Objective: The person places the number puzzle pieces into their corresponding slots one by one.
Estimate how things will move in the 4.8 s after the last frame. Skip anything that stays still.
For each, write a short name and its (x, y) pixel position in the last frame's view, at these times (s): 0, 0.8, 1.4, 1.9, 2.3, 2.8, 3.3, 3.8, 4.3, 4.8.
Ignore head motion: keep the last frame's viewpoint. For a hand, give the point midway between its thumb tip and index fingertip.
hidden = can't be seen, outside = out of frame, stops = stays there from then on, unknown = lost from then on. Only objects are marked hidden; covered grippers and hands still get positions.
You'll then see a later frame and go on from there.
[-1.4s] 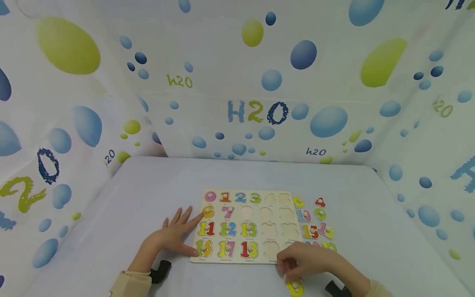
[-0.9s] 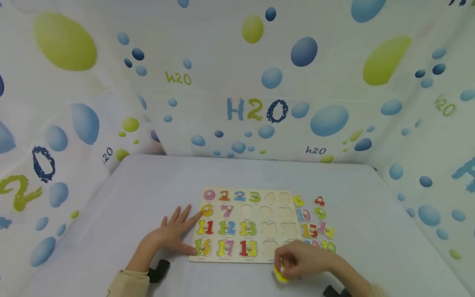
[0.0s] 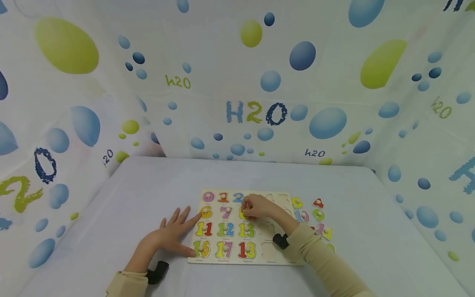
yellow number 5 puzzle piece: (297, 203) (297, 202) (284, 197) stops
blue and pink number 10 puzzle piece: (302, 216) (302, 216) (302, 216) (302, 216) (302, 216) (302, 216) (294, 208) (285, 214) stops
right hand: (237, 212) (292, 202) (279, 197) (277, 198) (278, 198) (296, 215) (288, 207) (279, 214) (295, 221) (301, 231)

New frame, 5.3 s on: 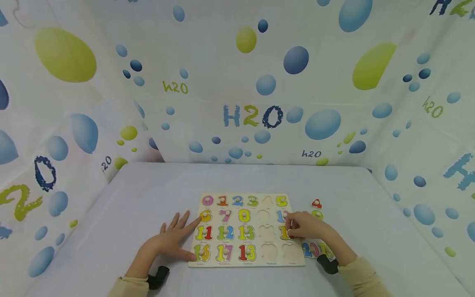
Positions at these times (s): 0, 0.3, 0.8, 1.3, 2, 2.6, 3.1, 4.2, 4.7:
blue and pink number 20 puzzle piece: (311, 250) (311, 250) (311, 251) (313, 247) (290, 253) stops
red number 4 puzzle piece: (316, 204) (316, 204) (316, 204) (316, 204) (316, 204) (316, 204) (317, 203) (269, 201) (268, 201)
right hand: (282, 231) (280, 232) (303, 252) (303, 247) (282, 253) (281, 253) (308, 204) (261, 200) (260, 202)

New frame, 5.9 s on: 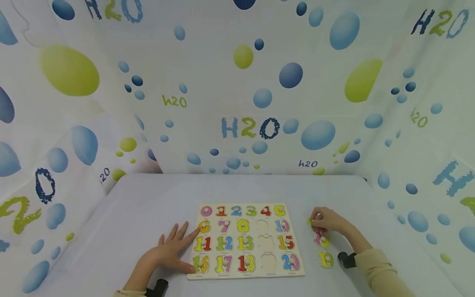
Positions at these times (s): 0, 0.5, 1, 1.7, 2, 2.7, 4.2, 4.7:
green number 9 puzzle piece: (314, 222) (269, 219) (263, 225) stops
pink and yellow number 14 puzzle piece: (321, 240) (321, 240) (321, 240) (321, 240) (322, 238) (283, 232) (266, 241) (266, 241)
right hand: (304, 221) (263, 218) (255, 224) (303, 223) (313, 240) (274, 233) (312, 249) (310, 257)

